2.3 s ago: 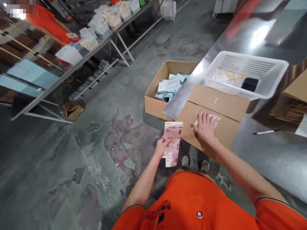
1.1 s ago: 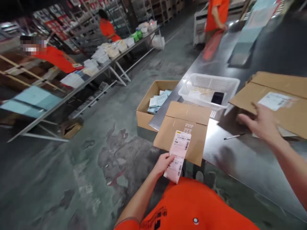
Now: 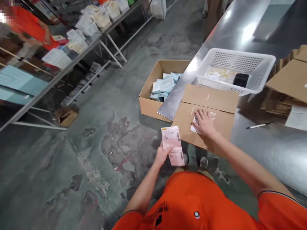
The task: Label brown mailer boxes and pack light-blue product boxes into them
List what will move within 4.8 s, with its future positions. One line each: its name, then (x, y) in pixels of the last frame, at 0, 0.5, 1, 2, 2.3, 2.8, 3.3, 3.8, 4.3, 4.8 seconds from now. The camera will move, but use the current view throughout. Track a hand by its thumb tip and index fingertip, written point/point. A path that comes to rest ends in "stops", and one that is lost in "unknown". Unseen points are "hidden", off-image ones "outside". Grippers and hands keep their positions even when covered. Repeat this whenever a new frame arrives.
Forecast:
flat brown mailer box: (206, 116) (209, 127) (229, 115) (295, 77) (295, 77) (295, 77) hidden hidden hidden hidden
flat brown mailer box: hidden (204, 118) (204, 118) (204, 118) (204, 118) (206, 124) (242, 106) (301, 77) stops
strip of shipping labels: (173, 146) (186, 153) (209, 155) (188, 141) (168, 144) (184, 151) (201, 146) (197, 150) (188, 143) (173, 146)
left hand: (174, 151)/(173, 148) (184, 155)/(185, 153) (213, 158)/(207, 156) (186, 148)/(182, 149) (168, 146)/(168, 145) (178, 152)/(179, 151) (202, 149)/(197, 152) (200, 152)/(197, 142) (184, 146)/(181, 154) (173, 138)/(175, 140)
right hand: (196, 121)/(198, 112) (242, 143)/(242, 140) unknown

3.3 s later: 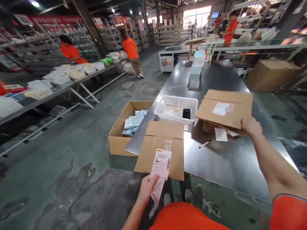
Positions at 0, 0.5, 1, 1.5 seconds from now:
flat brown mailer box: (184, 130) (203, 110) stops
strip of shipping labels: (160, 171) (155, 177) (152, 173) (138, 181)
left hand: (158, 175)/(158, 180) (155, 178)/(156, 169) (147, 177)/(147, 188) (138, 172)/(140, 174)

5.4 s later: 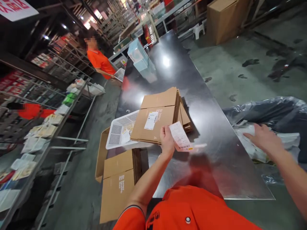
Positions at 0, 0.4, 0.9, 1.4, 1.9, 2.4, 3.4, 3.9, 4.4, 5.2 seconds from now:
flat brown mailer box: (155, 116) (155, 116) (155, 116) (155, 116) (155, 116) (155, 116) (153, 116) (162, 106) (156, 103) (160, 106)
strip of shipping labels: (181, 138) (165, 143) (152, 144) (143, 160) (129, 164) (142, 161) (151, 139) (164, 128) (155, 120) (165, 127)
stack of flat brown mailer boxes: (166, 123) (166, 123) (166, 123) (166, 123) (166, 123) (166, 123) (166, 122) (173, 113) (167, 113) (170, 114)
left hand: (168, 125)/(170, 129) (194, 156)/(192, 147) (146, 132)/(147, 140) (136, 151)/(140, 156) (127, 161)/(127, 157) (130, 147)/(138, 152) (134, 131)/(135, 127) unknown
right hand: (230, 130)/(232, 124) (193, 155)/(195, 160) (229, 123)/(235, 125) (149, 158)/(154, 158) (131, 163)/(138, 163) (139, 153)/(143, 155) unknown

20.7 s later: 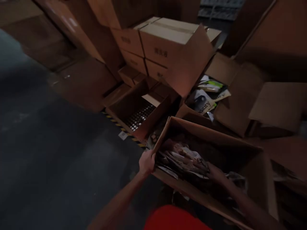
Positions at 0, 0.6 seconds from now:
open cardboard carton with bags: (211, 169) (219, 163)
left hand: (153, 153)/(154, 154) (166, 134)/(167, 136)
right hand: (210, 172)/(204, 163) (214, 106)/(213, 105)

